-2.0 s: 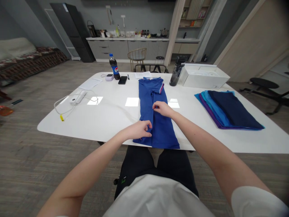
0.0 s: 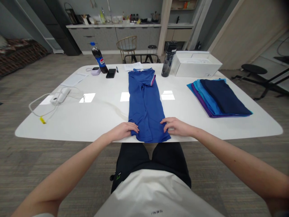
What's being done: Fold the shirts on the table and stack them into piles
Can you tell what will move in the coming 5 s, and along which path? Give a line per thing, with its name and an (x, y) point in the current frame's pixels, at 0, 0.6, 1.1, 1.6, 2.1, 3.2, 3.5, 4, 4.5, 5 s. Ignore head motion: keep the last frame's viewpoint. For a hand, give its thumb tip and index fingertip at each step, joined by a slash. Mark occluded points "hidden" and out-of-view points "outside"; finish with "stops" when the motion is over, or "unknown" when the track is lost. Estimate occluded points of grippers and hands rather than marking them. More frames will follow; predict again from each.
royal blue polo shirt: (145, 104) (145, 93) (144, 92) (144, 89) (143, 86) (142, 80) stops
left hand: (131, 133)/(139, 135) (134, 101)/(131, 99) (132, 96)/(129, 96) (131, 90)/(130, 90) (130, 83)/(131, 82) (131, 70)/(132, 66) (134, 69)/(134, 66) (141, 76)/(140, 74) (141, 85)/(141, 81) (140, 89)/(139, 85)
right hand: (168, 132)/(165, 133) (159, 102)/(160, 100) (164, 96)/(166, 97) (158, 92)/(160, 93) (157, 83)/(158, 84) (153, 69)/(151, 67) (151, 70)/(151, 68) (145, 75)/(147, 73) (144, 84)/(144, 81) (149, 88)/(153, 84)

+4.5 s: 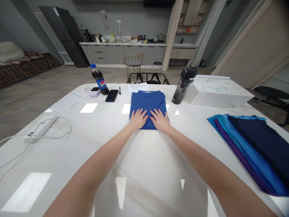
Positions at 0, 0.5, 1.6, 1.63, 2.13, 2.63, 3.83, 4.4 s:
royal blue polo shirt: (149, 109) (149, 109) (150, 122) (149, 123) (152, 139) (151, 138) (258, 190) hidden
left hand: (148, 116)/(147, 110) (145, 124)/(144, 116) (132, 140)/(129, 133) (131, 141)/(130, 134) (132, 136)/(129, 133) (136, 118)/(130, 114) outside/(252, 137) unknown
right hand: (151, 116)/(151, 110) (158, 122)/(163, 115) (169, 138)/(174, 140) (169, 139)/(174, 142) (169, 136)/(175, 140) unknown

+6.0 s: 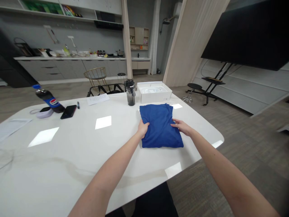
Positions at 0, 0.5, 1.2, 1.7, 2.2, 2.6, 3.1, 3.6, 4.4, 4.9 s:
royal blue polo shirt: (159, 125) (91, 140) (12, 157) (21, 156) (16, 155) (11, 156) (108, 144) (116, 150) (116, 144) (116, 140)
stack of folded navy, teal and purple shirts: (139, 127) (117, 146) (50, 144) (14, 157) stops
left hand: (150, 122)/(148, 118) (75, 139)/(74, 136) outside (13, 136)/(12, 136) outside/(6, 138) (76, 129)/(79, 130) (123, 148)/(124, 149) (117, 125)/(113, 120) (100, 116)/(98, 114) (99, 112)/(98, 114)
right hand: (170, 124)/(170, 119) (105, 137)/(109, 128) (32, 152)/(39, 140) (48, 146)/(50, 145) (65, 144)/(66, 144) (90, 131)/(92, 132) (121, 140)/(121, 137) (115, 158)/(115, 153) (106, 118)/(105, 117) (107, 115)/(108, 115)

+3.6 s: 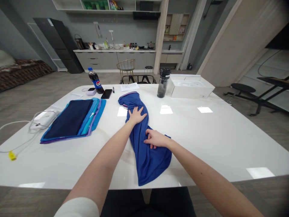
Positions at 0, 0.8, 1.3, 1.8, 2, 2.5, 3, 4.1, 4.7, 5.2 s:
royal blue polo shirt: (144, 136) (143, 131) (144, 129) (149, 130) (149, 130) (149, 130) (157, 125) (152, 125) (154, 121) (150, 128)
left hand: (146, 114)/(143, 107) (131, 102)/(130, 100) (132, 98)/(131, 99) (100, 102)/(99, 101) (117, 105)/(119, 100) (131, 110)/(131, 106) (132, 104)/(133, 98) (144, 114)/(144, 110) (153, 140)/(152, 135) (157, 159)/(159, 152)
right hand: (144, 143)/(144, 138) (138, 104)/(136, 104) (138, 102)/(139, 102) (169, 106)/(170, 107) (163, 106)/(164, 105) (153, 107)/(153, 107) (181, 103)/(181, 100) (149, 113)/(147, 112) (160, 130)/(157, 127) (170, 137)/(168, 136)

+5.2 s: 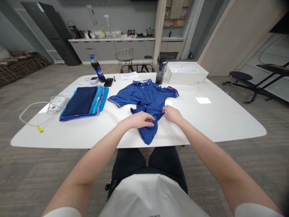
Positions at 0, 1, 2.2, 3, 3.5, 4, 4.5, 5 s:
royal blue polo shirt: (148, 107) (145, 109) (147, 118) (148, 116) (146, 115) stops
left hand: (153, 124)/(155, 121) (115, 116)/(117, 116) (133, 102)/(130, 97) (135, 92)/(132, 89) (137, 89)/(135, 87) (135, 87)/(135, 86) (137, 95)/(134, 92) (122, 96)/(118, 95)
right hand: (165, 113)/(163, 113) (180, 120)/(173, 117) (164, 102)/(163, 100) (162, 90)/(162, 89) (146, 89)/(148, 88) (146, 87)/(147, 85) (156, 93)/(159, 91) (165, 94)/(169, 91)

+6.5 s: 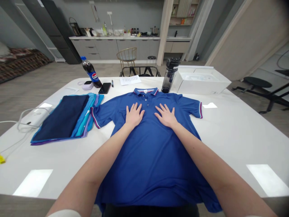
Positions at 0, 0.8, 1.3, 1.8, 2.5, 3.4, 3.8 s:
left hand: (144, 111)/(141, 105) (145, 172)/(143, 154) (156, 195)/(152, 191) (142, 128)/(139, 119) (130, 102)/(126, 98) (141, 97)/(139, 94) (127, 100)/(122, 98)
right hand: (155, 113)/(155, 107) (165, 166)/(164, 150) (177, 190)/(182, 188) (165, 130)/(165, 122) (172, 102)/(172, 99) (154, 98)/(155, 95) (169, 100)/(174, 97)

